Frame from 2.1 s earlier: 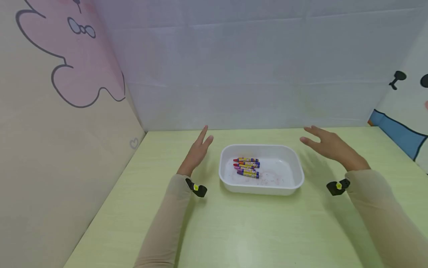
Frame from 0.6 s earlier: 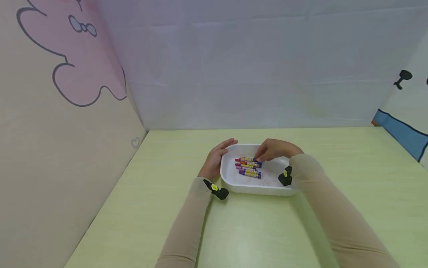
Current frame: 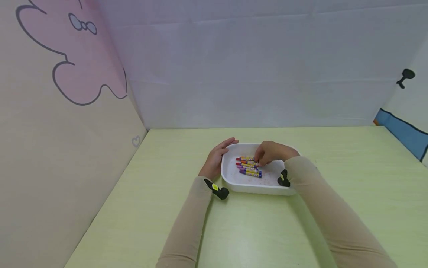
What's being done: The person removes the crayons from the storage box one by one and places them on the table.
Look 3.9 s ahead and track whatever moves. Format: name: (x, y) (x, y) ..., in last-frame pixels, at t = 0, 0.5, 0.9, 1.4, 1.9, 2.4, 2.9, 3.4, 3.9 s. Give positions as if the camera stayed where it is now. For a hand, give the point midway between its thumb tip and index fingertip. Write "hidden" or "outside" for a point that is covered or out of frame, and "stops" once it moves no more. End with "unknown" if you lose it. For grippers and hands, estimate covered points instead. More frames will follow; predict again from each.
orange crayon: (251, 162) (251, 162) (251, 162) (252, 162) (253, 156) (277, 138) (303, 141) (316, 148) (316, 152)
right hand: (257, 164) (255, 165) (255, 165) (256, 163) (259, 156) (283, 141) (307, 144) (320, 151) (321, 154)

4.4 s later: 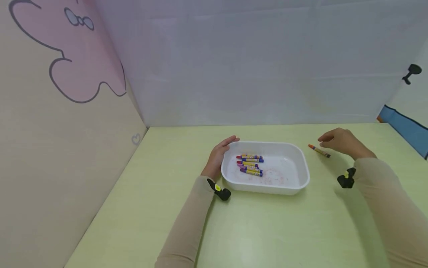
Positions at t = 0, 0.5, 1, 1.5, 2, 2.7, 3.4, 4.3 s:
right hand: (319, 142) (286, 135) (265, 158) (258, 169) stops

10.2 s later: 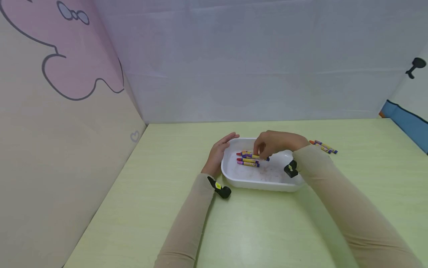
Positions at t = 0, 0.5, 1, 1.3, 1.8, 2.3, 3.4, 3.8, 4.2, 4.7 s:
dark purple crayon: (257, 157) (272, 144) (300, 137) (317, 139) (330, 143) (332, 146) stops
right hand: (257, 158) (272, 145) (299, 138) (316, 139) (332, 142) (335, 147) (300, 132) (275, 135) (259, 146) (253, 153)

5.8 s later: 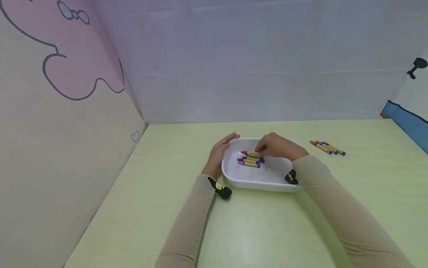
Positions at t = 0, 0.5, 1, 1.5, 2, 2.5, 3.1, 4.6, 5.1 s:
reddish-brown crayon: (251, 153) (260, 148) (278, 135) (307, 140) (316, 149) (318, 151) (318, 150) hidden (320, 152)
right hand: (257, 154) (267, 149) (286, 139) (312, 143) (322, 153) (323, 155) (324, 156) (265, 149) (258, 157)

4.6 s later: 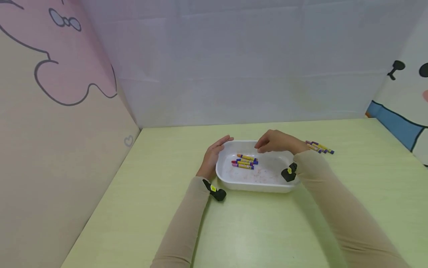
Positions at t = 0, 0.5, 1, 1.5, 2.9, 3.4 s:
peach crayon: (247, 157) (247, 157) (249, 158) (251, 151) (310, 147) (310, 149)
right hand: (257, 150) (251, 158) (251, 160) (256, 152) (317, 150) (317, 153)

